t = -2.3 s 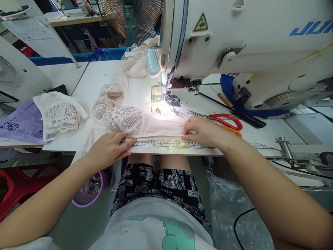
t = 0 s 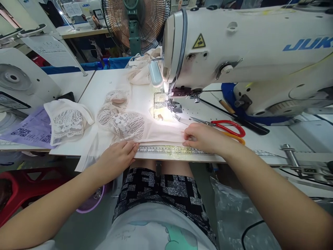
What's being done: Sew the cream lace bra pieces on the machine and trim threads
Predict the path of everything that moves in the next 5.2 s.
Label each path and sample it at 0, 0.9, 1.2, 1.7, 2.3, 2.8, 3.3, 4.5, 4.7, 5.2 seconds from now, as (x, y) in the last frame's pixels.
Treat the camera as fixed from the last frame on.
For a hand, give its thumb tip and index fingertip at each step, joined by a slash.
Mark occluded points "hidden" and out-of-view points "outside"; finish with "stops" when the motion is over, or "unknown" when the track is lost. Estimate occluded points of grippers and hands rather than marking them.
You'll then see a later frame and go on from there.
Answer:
left hand: (134, 156)/(139, 147) (134, 157)/(138, 146) (135, 161)/(138, 147) (134, 159)/(137, 149) (132, 154)/(138, 147) (132, 154)/(138, 147) (133, 156)/(136, 151) (115, 147)/(117, 146) stops
right hand: (185, 143)/(188, 143) (185, 143)/(188, 143) (186, 144)/(188, 145) (184, 146)/(187, 144) (186, 142)/(189, 142) (187, 142)/(190, 142) (167, 152)/(165, 152) (138, 168)/(138, 156) (137, 168)/(138, 155) (135, 169)/(138, 156)

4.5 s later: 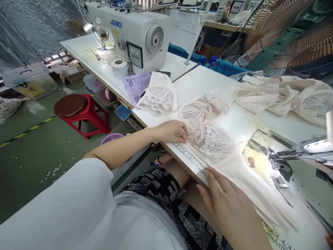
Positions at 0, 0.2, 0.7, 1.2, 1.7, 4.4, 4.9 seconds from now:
purple printed paper sheet: (135, 86) (135, 86) (135, 86) (135, 86) (135, 86) (145, 91) (144, 90)
left hand: (184, 143)/(185, 143) (183, 143)/(184, 143) (181, 143)/(183, 144) (181, 143)/(183, 145) (181, 143)/(182, 144) (146, 104)/(148, 104) (143, 103)/(143, 97)

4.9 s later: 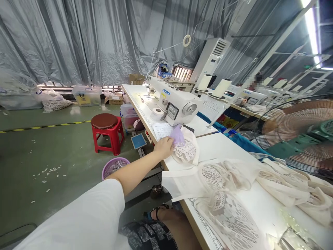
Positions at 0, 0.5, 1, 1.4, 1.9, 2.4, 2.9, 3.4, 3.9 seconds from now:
cream lace bra: (234, 221) (234, 221) (240, 221) (245, 221) (242, 225) (243, 222) (263, 234) outside outside
purple printed paper sheet: (174, 134) (165, 132) (167, 131) (169, 127) stops
left hand: (172, 145)/(173, 140) (156, 134)/(155, 127) (160, 137)/(160, 129) outside (226, 236)/(232, 241) (227, 234)/(220, 231) outside outside outside

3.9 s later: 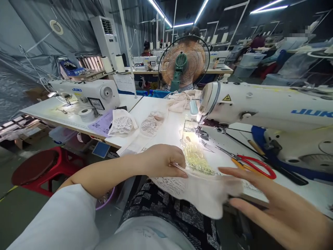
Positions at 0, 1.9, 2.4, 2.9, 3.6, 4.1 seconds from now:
cream lace bra: (185, 185) (156, 170) (164, 174) (164, 194) (153, 194) (153, 195)
right hand: (218, 196)/(213, 168) (224, 191)/(221, 186) (231, 194)/(228, 196) (232, 228)/(225, 216) (216, 209)/(215, 210) (196, 201)/(201, 207)

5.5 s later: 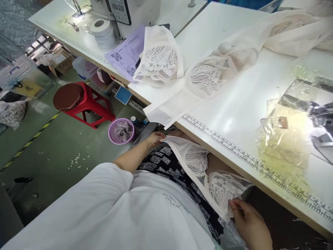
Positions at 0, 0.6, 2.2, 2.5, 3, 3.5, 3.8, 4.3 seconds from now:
cream lace bra: (204, 177) (243, 203) stops
cream lace bra: (211, 75) (207, 75) (211, 179) (215, 203) (193, 178) (189, 178) (214, 192) (210, 188)
cream lace bra: (294, 33) (294, 33) (264, 67) (250, 74) (248, 94) stops
left hand: (166, 132)/(167, 134) (144, 114)/(146, 118) (169, 144)/(175, 140) (198, 211)/(209, 197) (186, 165)/(172, 164) (187, 167)/(179, 165) (221, 192)/(230, 190) (234, 184)/(213, 179)
right hand: (228, 200)/(228, 202) (209, 183)/(202, 176) (257, 212)/(249, 218) (220, 237)/(224, 239) (264, 188)/(273, 207) (244, 190)/(232, 191) (241, 183)/(241, 194) (254, 184)/(259, 200)

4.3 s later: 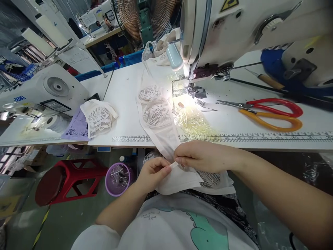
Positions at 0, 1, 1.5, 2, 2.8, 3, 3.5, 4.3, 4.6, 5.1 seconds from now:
cream lace bra: (174, 181) (175, 177) (163, 180) (160, 183) (164, 186) (177, 191) (178, 184) (184, 191) (174, 188) (176, 187)
red and yellow scissors: (263, 110) (263, 110) hidden hidden (193, 184) (204, 172) (234, 182) (196, 186) (204, 190) (216, 190)
left hand: (172, 167)/(168, 172) (172, 162)/(170, 168) (159, 160)/(160, 162) (159, 163)/(160, 166) (164, 169)/(163, 173) (174, 180)/(173, 170) (163, 174)/(164, 175) (181, 189)/(180, 187) (159, 180)/(162, 181) (156, 176)/(156, 178)
right hand: (176, 159)/(188, 167) (188, 150)/(187, 153) unknown

